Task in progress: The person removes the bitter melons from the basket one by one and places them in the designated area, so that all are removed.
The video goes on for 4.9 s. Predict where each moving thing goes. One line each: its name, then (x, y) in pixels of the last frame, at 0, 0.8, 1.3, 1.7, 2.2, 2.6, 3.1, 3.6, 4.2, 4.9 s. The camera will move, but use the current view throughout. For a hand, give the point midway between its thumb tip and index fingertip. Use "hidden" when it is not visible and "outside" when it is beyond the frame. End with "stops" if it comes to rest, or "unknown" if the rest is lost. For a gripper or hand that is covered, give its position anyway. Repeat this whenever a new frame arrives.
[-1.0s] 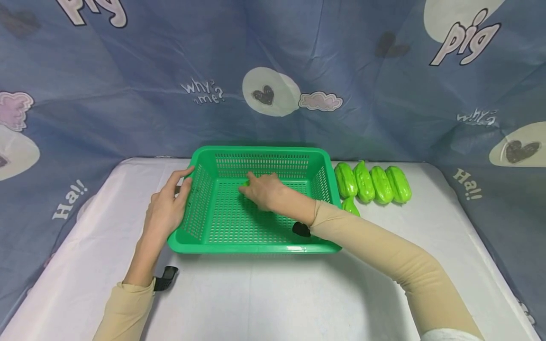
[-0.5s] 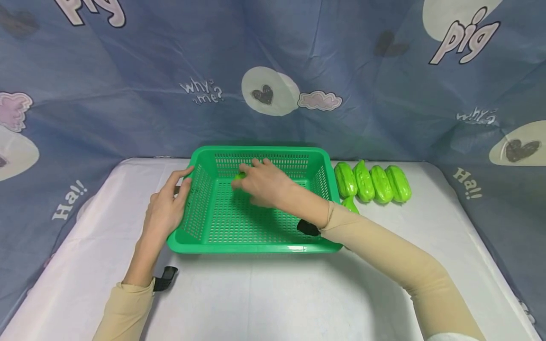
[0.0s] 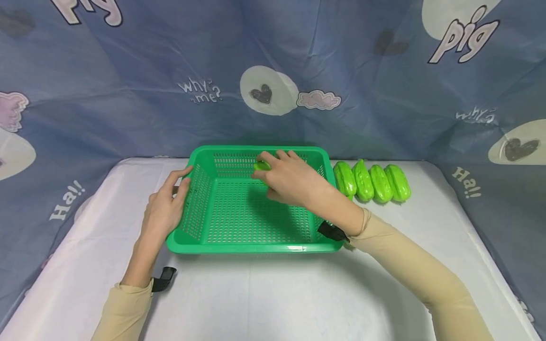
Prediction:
green bitter melon: (266, 170) (305, 174) (331, 178) (348, 186) (362, 204) (372, 213) (373, 222) (374, 224) stops
right hand: (254, 184) (289, 180) (313, 181) (331, 187) (345, 199) (354, 204) (355, 211) stops

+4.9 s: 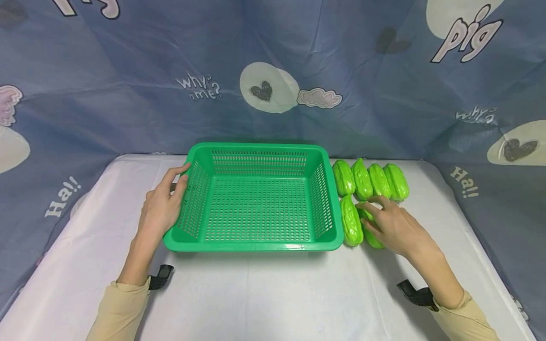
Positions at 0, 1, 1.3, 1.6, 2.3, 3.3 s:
right hand: (353, 214) (364, 234) (360, 231) (357, 229) (348, 229) (346, 217)

